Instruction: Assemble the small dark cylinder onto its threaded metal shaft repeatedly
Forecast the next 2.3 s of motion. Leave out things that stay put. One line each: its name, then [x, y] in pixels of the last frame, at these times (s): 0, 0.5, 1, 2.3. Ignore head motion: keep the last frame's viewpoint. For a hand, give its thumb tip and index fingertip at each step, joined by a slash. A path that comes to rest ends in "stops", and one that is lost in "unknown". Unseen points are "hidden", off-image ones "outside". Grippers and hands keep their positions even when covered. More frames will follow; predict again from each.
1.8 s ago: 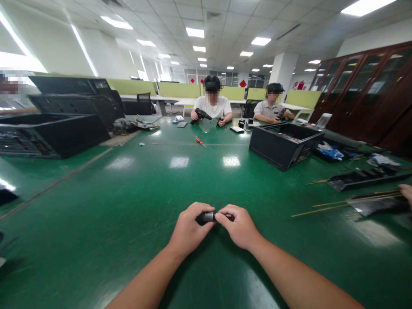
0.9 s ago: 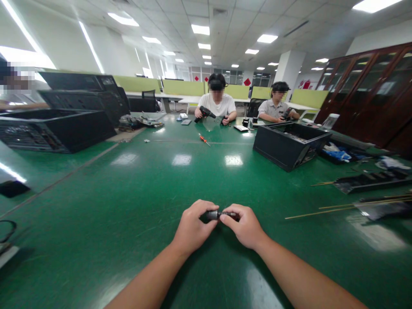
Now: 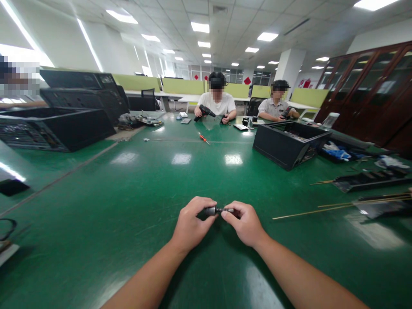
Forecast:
small dark cylinder with threaded metal shaft: [210, 211] [209, 210] [207, 208] [204, 204]
left hand: [216, 213]/[216, 206] [214, 211]/[215, 205] [212, 210]/[213, 203] [208, 207]/[208, 199]
right hand: [223, 214]/[223, 217] [224, 212]/[224, 216] [226, 210]/[226, 214] [228, 207]/[228, 211]

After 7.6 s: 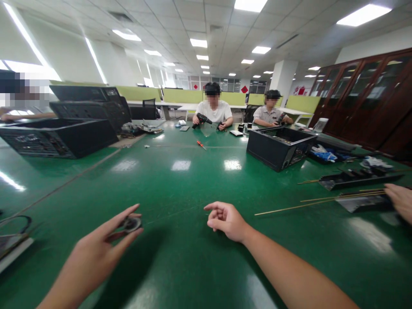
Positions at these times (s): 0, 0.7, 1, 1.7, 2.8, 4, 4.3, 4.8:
small dark cylinder with threaded metal shaft: [131, 224] [200, 210] [200, 211] [200, 213] [198, 210] [196, 208] stops
left hand: [143, 226]/[139, 206] [204, 217]/[207, 205] [202, 216]/[205, 210] [203, 218]/[204, 211] [201, 214]/[202, 208] [199, 211]/[200, 205] stops
right hand: [206, 224]/[204, 211] [214, 218]/[210, 206] [213, 219]/[208, 211] [208, 217]/[207, 214] [209, 214]/[208, 212] [210, 210]/[210, 210] stops

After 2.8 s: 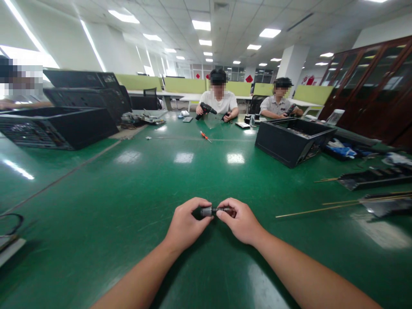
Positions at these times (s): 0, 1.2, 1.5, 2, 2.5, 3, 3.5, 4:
small dark cylinder with threaded metal shaft: [207, 211] [205, 209] [204, 208] [203, 207] [200, 204] [157, 195] [114, 229] outside
left hand: [210, 214]/[210, 207] [208, 211]/[208, 205] [207, 211]/[207, 203] [206, 210]/[206, 204] [203, 207]/[203, 199] [165, 199]/[161, 192] unknown
right hand: [219, 214]/[217, 211] [220, 210]/[219, 210] [221, 208]/[220, 209] [222, 207]/[222, 208] [223, 206]/[223, 206] [244, 187]/[241, 205] [241, 188]/[239, 205] [220, 231]/[216, 230]

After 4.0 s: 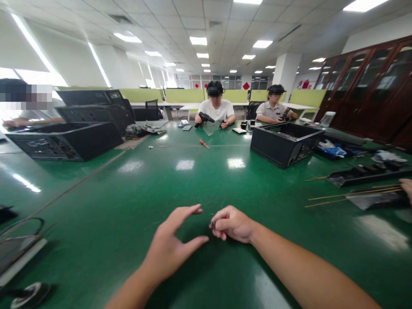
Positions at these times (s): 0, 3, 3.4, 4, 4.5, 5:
small dark cylinder with threaded metal shaft: [31, 295] hidden [208, 211] stops
right hand: [213, 226]/[210, 227] [212, 218]/[206, 206] [221, 218]/[217, 197] [218, 216]/[214, 208] [216, 215]/[214, 212] [215, 213]/[214, 212]

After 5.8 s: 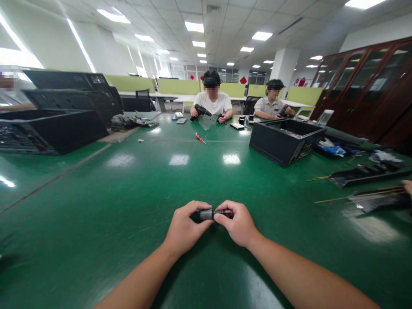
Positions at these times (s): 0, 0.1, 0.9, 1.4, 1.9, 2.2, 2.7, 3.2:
small dark cylinder with threaded metal shaft: [207, 215] [206, 214] [205, 212] [205, 212] [203, 211] [202, 210] [201, 209] [191, 197]
left hand: [210, 218]/[210, 210] [210, 218]/[210, 210] [209, 217]/[209, 208] [209, 217]/[209, 207] [208, 216]/[207, 206] [207, 214]/[206, 205] [205, 212]/[204, 203] [198, 200]/[190, 188]
right hand: [216, 216]/[216, 216] [216, 216]/[216, 216] [216, 214]/[217, 214] [217, 214]/[218, 214] [219, 212]/[221, 212] [220, 210]/[222, 212] [221, 209]/[223, 210] [231, 195]/[230, 202]

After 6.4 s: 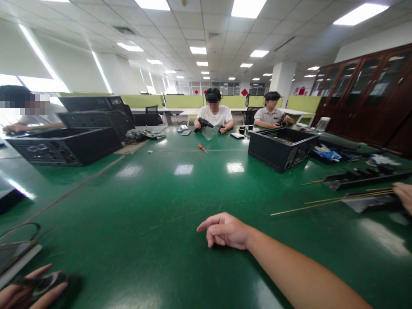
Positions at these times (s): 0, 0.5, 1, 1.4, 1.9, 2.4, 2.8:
right hand: [207, 231]/[198, 231] [218, 222]/[215, 201] [220, 220]/[217, 207] [219, 221]/[215, 211] [215, 217]/[212, 213] [213, 218]/[212, 213] [214, 215]/[212, 213]

